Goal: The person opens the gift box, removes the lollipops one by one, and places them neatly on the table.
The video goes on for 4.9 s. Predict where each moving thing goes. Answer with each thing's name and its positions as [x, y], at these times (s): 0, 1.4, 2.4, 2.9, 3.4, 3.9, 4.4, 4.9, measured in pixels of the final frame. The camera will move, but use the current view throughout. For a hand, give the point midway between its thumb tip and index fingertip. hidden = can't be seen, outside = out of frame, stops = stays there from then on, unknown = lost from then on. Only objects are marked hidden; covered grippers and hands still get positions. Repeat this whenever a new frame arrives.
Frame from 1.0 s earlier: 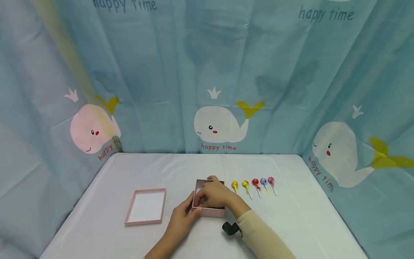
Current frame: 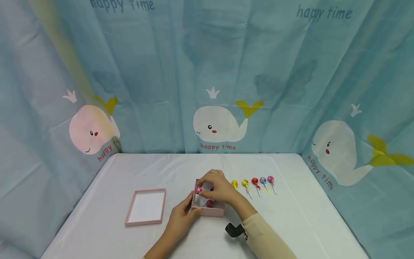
pink lollipop: [199, 191] [241, 201] [241, 206] stops
right hand: [193, 192] [237, 201] [236, 206] [235, 206] [236, 198] [218, 190] [207, 192] [205, 204]

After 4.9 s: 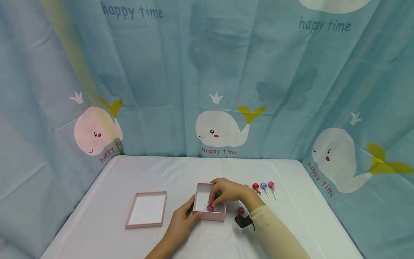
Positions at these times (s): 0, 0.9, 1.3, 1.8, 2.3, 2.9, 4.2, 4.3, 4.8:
pink lollipop: [211, 208] [210, 208] [209, 206] [208, 200] [206, 197] [212, 188] [250, 196] [251, 197] [256, 200]
right hand: [207, 207] [204, 210] [203, 208] [200, 204] [200, 198] [207, 189] [246, 196] [248, 198] [254, 201]

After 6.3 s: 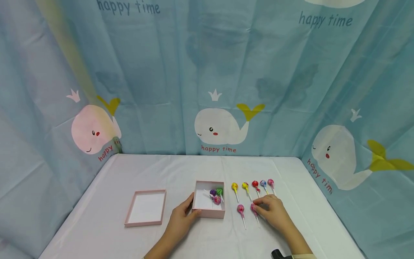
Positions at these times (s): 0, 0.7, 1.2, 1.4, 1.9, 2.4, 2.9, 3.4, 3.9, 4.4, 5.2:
purple lollipop: [213, 192] [213, 192] [213, 192] [213, 192] [213, 192] [213, 192] [213, 193] [210, 193] [211, 193] [207, 196] [203, 197]
right hand: [250, 207] [251, 208] [255, 199] [253, 193] [227, 185] [211, 188] [210, 198] [206, 196] [204, 195] [204, 195] [198, 199]

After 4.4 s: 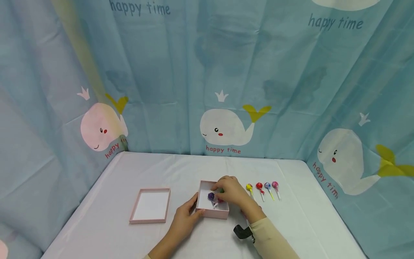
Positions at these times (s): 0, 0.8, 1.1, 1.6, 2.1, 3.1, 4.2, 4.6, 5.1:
purple lollipop: [212, 196] [207, 197] [206, 199] [206, 194] [211, 186] [240, 186] [269, 195] [270, 201] [267, 206]
right hand: [208, 195] [202, 199] [202, 200] [200, 196] [205, 187] [237, 189] [266, 197] [267, 202] [264, 208]

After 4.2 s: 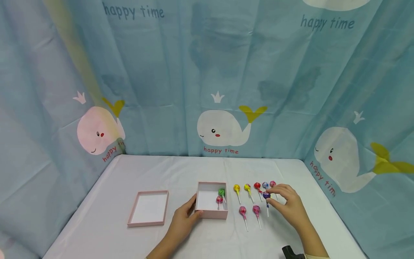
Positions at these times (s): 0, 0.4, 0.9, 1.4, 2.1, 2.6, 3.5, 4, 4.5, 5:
purple lollipop: [267, 195] [268, 200] [265, 206] stops
right hand: [263, 197] [264, 201] [262, 208] [262, 209] [261, 209] [261, 208] [255, 197] [237, 189] [220, 186] [214, 195]

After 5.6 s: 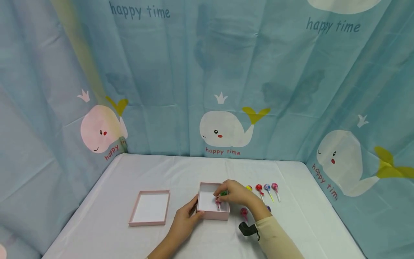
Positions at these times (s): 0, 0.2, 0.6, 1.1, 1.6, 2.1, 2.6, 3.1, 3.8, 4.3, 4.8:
pink lollipop: [219, 201] [219, 200] [217, 200] [216, 200] [215, 199] [215, 192] [218, 187] [228, 185] [245, 189] [260, 193] [269, 196]
right hand: [212, 200] [212, 200] [211, 202] [210, 202] [209, 199] [209, 192] [213, 188] [225, 186] [242, 190] [258, 195] [267, 196]

